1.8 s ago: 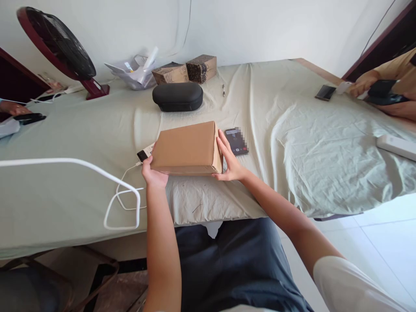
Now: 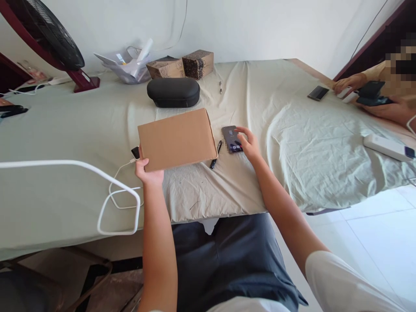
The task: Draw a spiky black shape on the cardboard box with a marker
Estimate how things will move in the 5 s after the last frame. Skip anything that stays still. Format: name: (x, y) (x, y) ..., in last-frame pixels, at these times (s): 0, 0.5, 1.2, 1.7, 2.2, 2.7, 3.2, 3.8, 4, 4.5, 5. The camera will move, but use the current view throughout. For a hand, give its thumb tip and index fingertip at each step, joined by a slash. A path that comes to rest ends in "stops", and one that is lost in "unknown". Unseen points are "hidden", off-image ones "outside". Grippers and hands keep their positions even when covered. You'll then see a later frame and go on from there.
cardboard box with black drawing: (177, 140) (182, 149) (179, 147) (178, 145) (178, 146) (178, 145) (182, 152) (182, 149) (185, 147) (169, 160) (170, 138)
left hand: (146, 158)/(148, 147) (154, 156)/(156, 146) (151, 165)/(145, 146) (148, 160)/(146, 146) (131, 160)/(146, 146) (131, 160)/(144, 144) (150, 163)/(139, 138) (154, 156)/(143, 137) (154, 149)/(149, 139) unknown
right hand: (237, 133)/(234, 129) (210, 169)/(213, 131) (209, 170)/(214, 131) (213, 168)/(220, 129) (210, 174)/(218, 130) (211, 175)/(218, 130) (207, 170)/(220, 128) (212, 173)/(220, 128) (207, 180)/(220, 130) (200, 181)/(200, 151) (205, 165)/(197, 146)

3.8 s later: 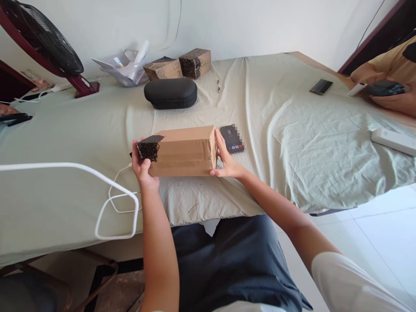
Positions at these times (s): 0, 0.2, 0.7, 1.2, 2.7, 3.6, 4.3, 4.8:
cardboard box with black drawing: (177, 153) (180, 150) (165, 164) (166, 141) (173, 145) (182, 150) (176, 147) (173, 145)
black marker: (215, 152) (215, 152) (215, 152) (215, 152) (219, 140) (184, 92) (237, 134) (220, 154)
right hand: (209, 176)/(216, 129) (204, 183)/(216, 131) (198, 184)/(195, 154) (202, 167)/(193, 148) (215, 144)/(214, 140) (169, 107)/(176, 106) (234, 128)/(226, 125) (218, 164)/(214, 163)

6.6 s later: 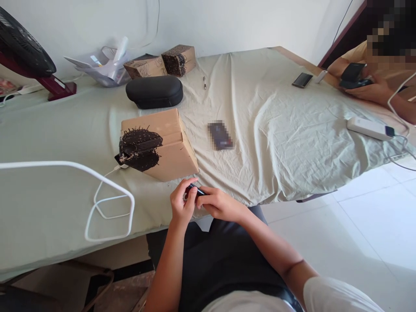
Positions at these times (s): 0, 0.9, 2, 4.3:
cardboard box with black drawing: (159, 145) (159, 145) (159, 145) (137, 133)
black marker: (199, 192) (211, 168) (236, 149) hidden
left hand: (195, 188)/(198, 181) (195, 191)/(191, 197) (189, 181)/(192, 188) unknown
right hand: (204, 204)/(198, 213) (215, 154)/(210, 162) (241, 143)/(229, 158) (177, 165)/(176, 141)

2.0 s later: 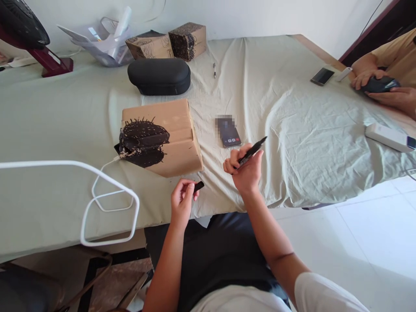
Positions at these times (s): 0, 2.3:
cardboard box with black drawing: (161, 138) (139, 125)
right hand: (259, 146)/(241, 160) (182, 162)/(182, 135)

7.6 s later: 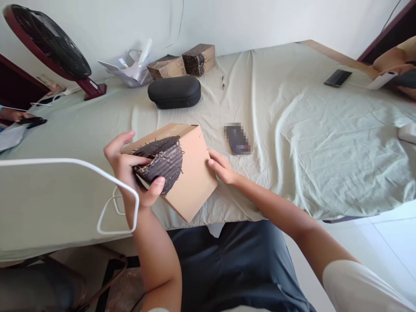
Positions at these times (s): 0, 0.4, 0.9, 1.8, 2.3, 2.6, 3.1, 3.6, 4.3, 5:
cardboard box with black drawing: (174, 169) (171, 170) (169, 154) (162, 165) (164, 160) (167, 155) (167, 154) (169, 155) stops
black marker: hidden (214, 155) (211, 152) (210, 156) (210, 157) (210, 156) (212, 154) (215, 154) (220, 163) (217, 157)
left hand: (166, 180)/(151, 162) (162, 178)/(149, 166) (170, 173)/(157, 167) (151, 179)/(139, 171) (157, 179)/(144, 169) (176, 180)/(157, 170) (173, 175)/(148, 167) (173, 175)/(149, 165) (174, 177)/(148, 167) (175, 178)/(150, 169)
right hand: (205, 160)/(195, 153) (212, 162)/(216, 160) (215, 156)/(213, 155) (212, 158)/(210, 156) (212, 159)/(209, 156) (212, 158)/(210, 158) (213, 157)/(210, 151) (222, 159)/(216, 141) (221, 152)/(220, 137) (221, 162)/(215, 153)

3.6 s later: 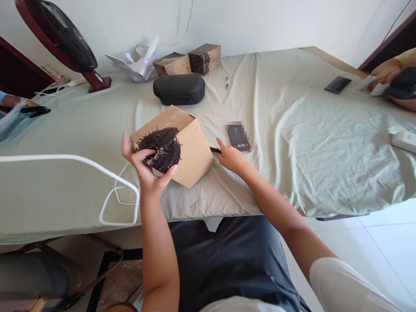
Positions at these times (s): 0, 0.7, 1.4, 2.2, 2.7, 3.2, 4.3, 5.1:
cardboard box with black drawing: (174, 146) (173, 147) (174, 148) (179, 156) (175, 156) (172, 155) (162, 158) (163, 158)
black marker: (216, 151) (221, 159) (218, 153) (194, 106) (190, 117) (233, 127) (211, 151) (219, 158)
left hand: (177, 166)/(155, 154) (177, 168)/(154, 156) (178, 169)/(156, 158) (186, 173)/(168, 166) (188, 172)/(171, 164) (184, 174)/(164, 170) (177, 181)/(156, 177) (178, 182)/(154, 176)
right hand: (223, 155)/(218, 139) (222, 148)/(222, 134) (221, 158)/(216, 150) (168, 119)/(172, 120) (170, 130)/(177, 130) (228, 125)/(224, 120) (210, 154)/(211, 150) (213, 158)/(218, 162)

